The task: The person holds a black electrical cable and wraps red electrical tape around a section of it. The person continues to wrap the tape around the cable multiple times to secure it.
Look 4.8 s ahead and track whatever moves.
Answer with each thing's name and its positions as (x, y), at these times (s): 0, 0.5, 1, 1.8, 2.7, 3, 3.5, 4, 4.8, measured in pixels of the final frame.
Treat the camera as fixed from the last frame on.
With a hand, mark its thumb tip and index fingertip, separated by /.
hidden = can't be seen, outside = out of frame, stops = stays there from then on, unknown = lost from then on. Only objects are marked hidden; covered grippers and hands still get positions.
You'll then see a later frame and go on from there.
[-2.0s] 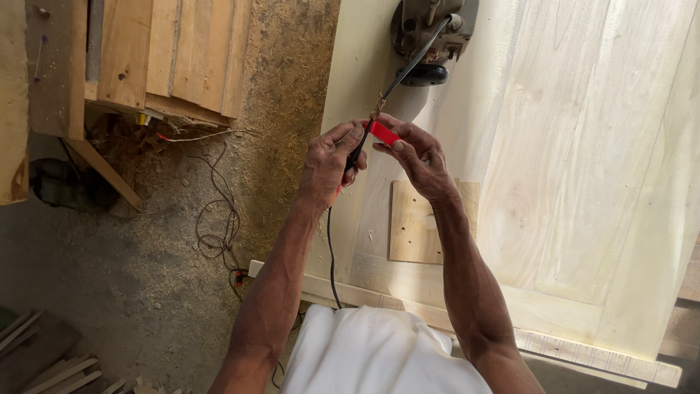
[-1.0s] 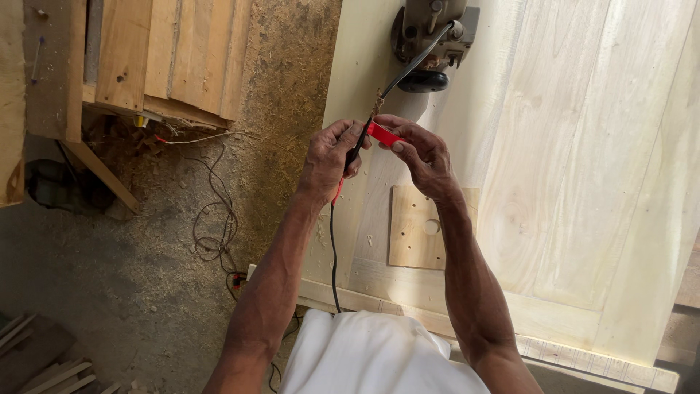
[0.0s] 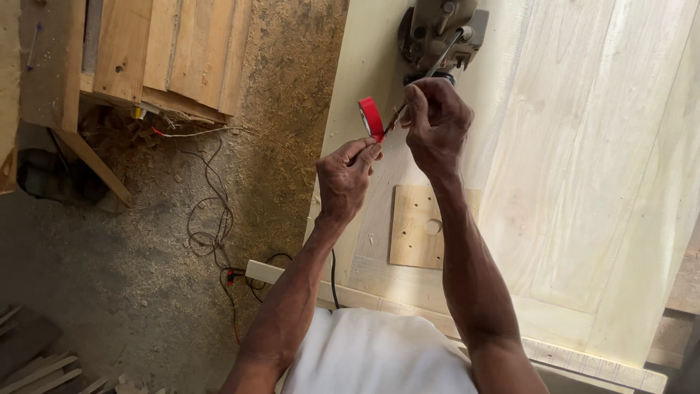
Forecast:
red electrical tape roll: (371, 117) (390, 153) (371, 108) (390, 154) (373, 122) (388, 148) (408, 125) (384, 131) (414, 134)
black electrical cable: (372, 148) (365, 145) (367, 147) (368, 150) (372, 152) (366, 147) (383, 158) stops
left hand: (376, 148)/(377, 142) (372, 143)/(371, 136) (372, 143)/(371, 142) (374, 140)/(365, 148) (379, 146)/(377, 157) (378, 144)/(367, 164) (393, 156)/(388, 154) (384, 148)/(380, 159) (389, 149)/(377, 162)
right hand: (403, 93)/(403, 96) (387, 158)/(392, 157) (370, 104)/(371, 109) (391, 156)/(396, 153) (405, 137)/(410, 124) (384, 148)/(389, 144) (404, 113)/(406, 101) (437, 104)/(435, 100) (409, 121)/(421, 110)

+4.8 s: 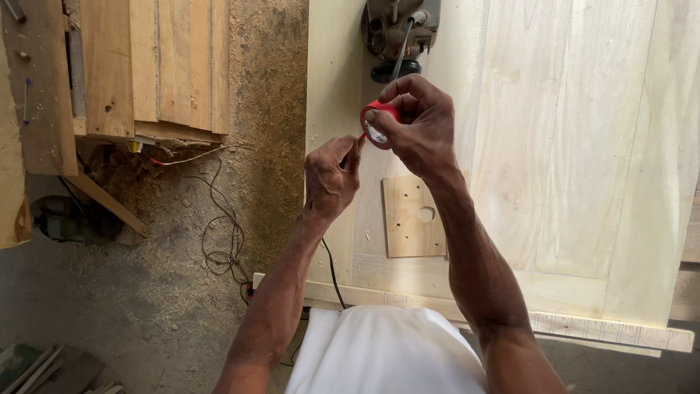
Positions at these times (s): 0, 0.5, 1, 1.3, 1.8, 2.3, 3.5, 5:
red electrical tape roll: (380, 124) (352, 108) (369, 142) (387, 116) (364, 113) (342, 111) hidden (363, 126)
black electrical cable: (354, 151) (353, 152) (344, 145) (357, 148) (353, 148) (353, 134) (353, 150) (352, 151)
left hand: (362, 142)/(354, 156) (358, 147)/(361, 157) (345, 140)/(348, 153) (366, 144)/(357, 161) (363, 142)/(359, 153) (358, 125)/(362, 146) (364, 145)/(361, 156) (362, 150)/(364, 142)
right hand: (372, 112)/(382, 98) (384, 65)/(384, 73) (366, 144)/(370, 143) (380, 115)/(394, 125) (321, 66)/(352, 85) (353, 132)/(353, 112) (316, 96)/(332, 94) (331, 73)/(345, 84)

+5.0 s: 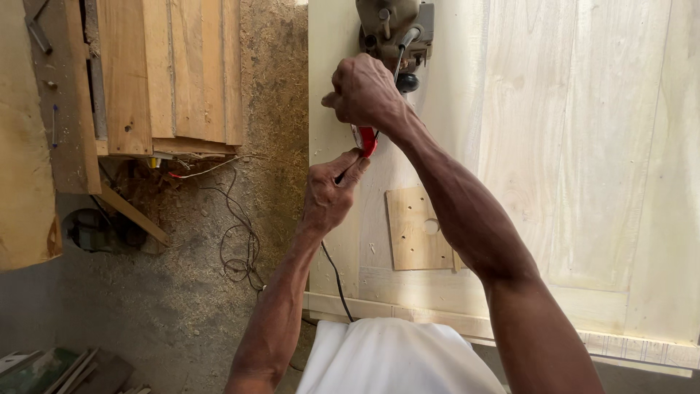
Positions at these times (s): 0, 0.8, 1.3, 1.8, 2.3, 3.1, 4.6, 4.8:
red electrical tape roll: (364, 138) (393, 145) (351, 149) (344, 155) (368, 144) (335, 129) (338, 148) (322, 144)
black electrical cable: (354, 163) (353, 159) (357, 160) (363, 161) (352, 135) (349, 158) (339, 175) (344, 172)
left hand: (364, 163)/(366, 153) (360, 156)/(362, 159) (370, 160)/(363, 156) (378, 158)/(366, 141) (359, 129)/(362, 125) (361, 148)/(354, 143) (350, 157)/(349, 151) (357, 162)/(351, 152)
right hand: (330, 87)/(344, 98) (387, 154)/(394, 147) (319, 167)/(333, 156) (290, 139)/(322, 161) (363, 151)/(368, 136) (309, 140)/(339, 133) (326, 159)/(338, 151) (319, 161)/(334, 151)

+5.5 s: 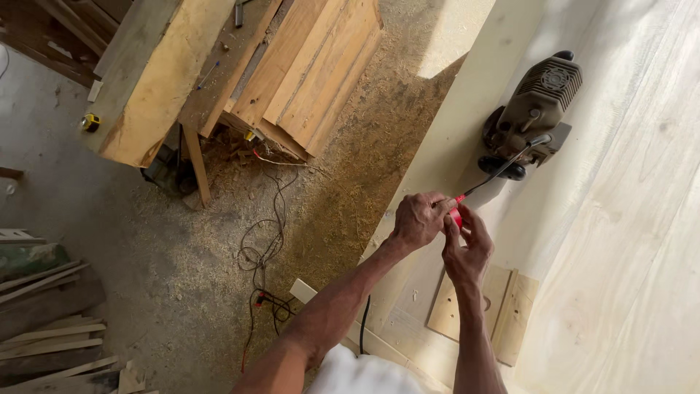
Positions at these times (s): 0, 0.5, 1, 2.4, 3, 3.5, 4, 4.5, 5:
red electrical tape roll: (454, 219) (453, 209) (429, 209) (446, 225) (412, 212) (441, 223) (456, 225) (457, 220) (464, 224)
black electrical cable: (446, 206) (433, 212) (436, 226) (427, 228) (435, 226) (426, 210) (441, 213) (455, 206) (459, 204)
left hand: (456, 196)/(451, 203) (453, 209)/(455, 211) (451, 220)/(451, 207) (447, 215)/(443, 217) (452, 222)/(449, 200) (441, 203)/(438, 208) (464, 204)/(462, 210) (485, 205)/(476, 206) (487, 200)/(472, 202)
right hand: (453, 212)/(464, 200) (441, 210)/(445, 200) (404, 206)/(413, 205) (432, 217)/(441, 216) (387, 197)/(405, 210) (462, 189)/(467, 186) (443, 213)/(442, 204) (432, 217)/(445, 209) (436, 211)/(450, 206)

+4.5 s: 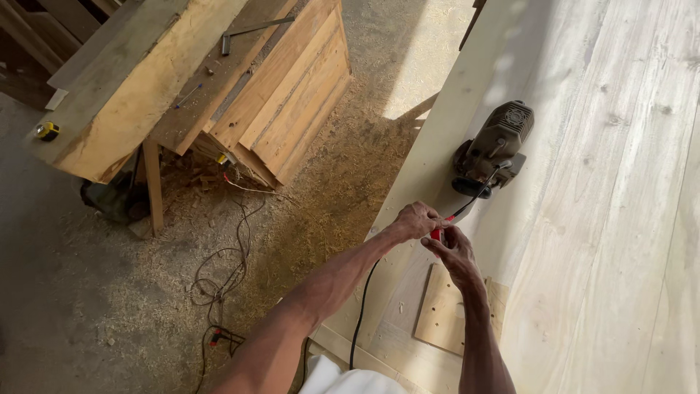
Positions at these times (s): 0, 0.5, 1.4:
red electrical tape roll: (437, 235) (443, 239) (443, 282)
black electrical cable: (433, 224) (436, 224) (420, 215)
left hand: (459, 223)/(450, 225) (460, 219)/(446, 222) (443, 189)/(446, 196)
right hand: (417, 232)/(426, 226) (419, 228)/(430, 224) (432, 273)/(434, 268)

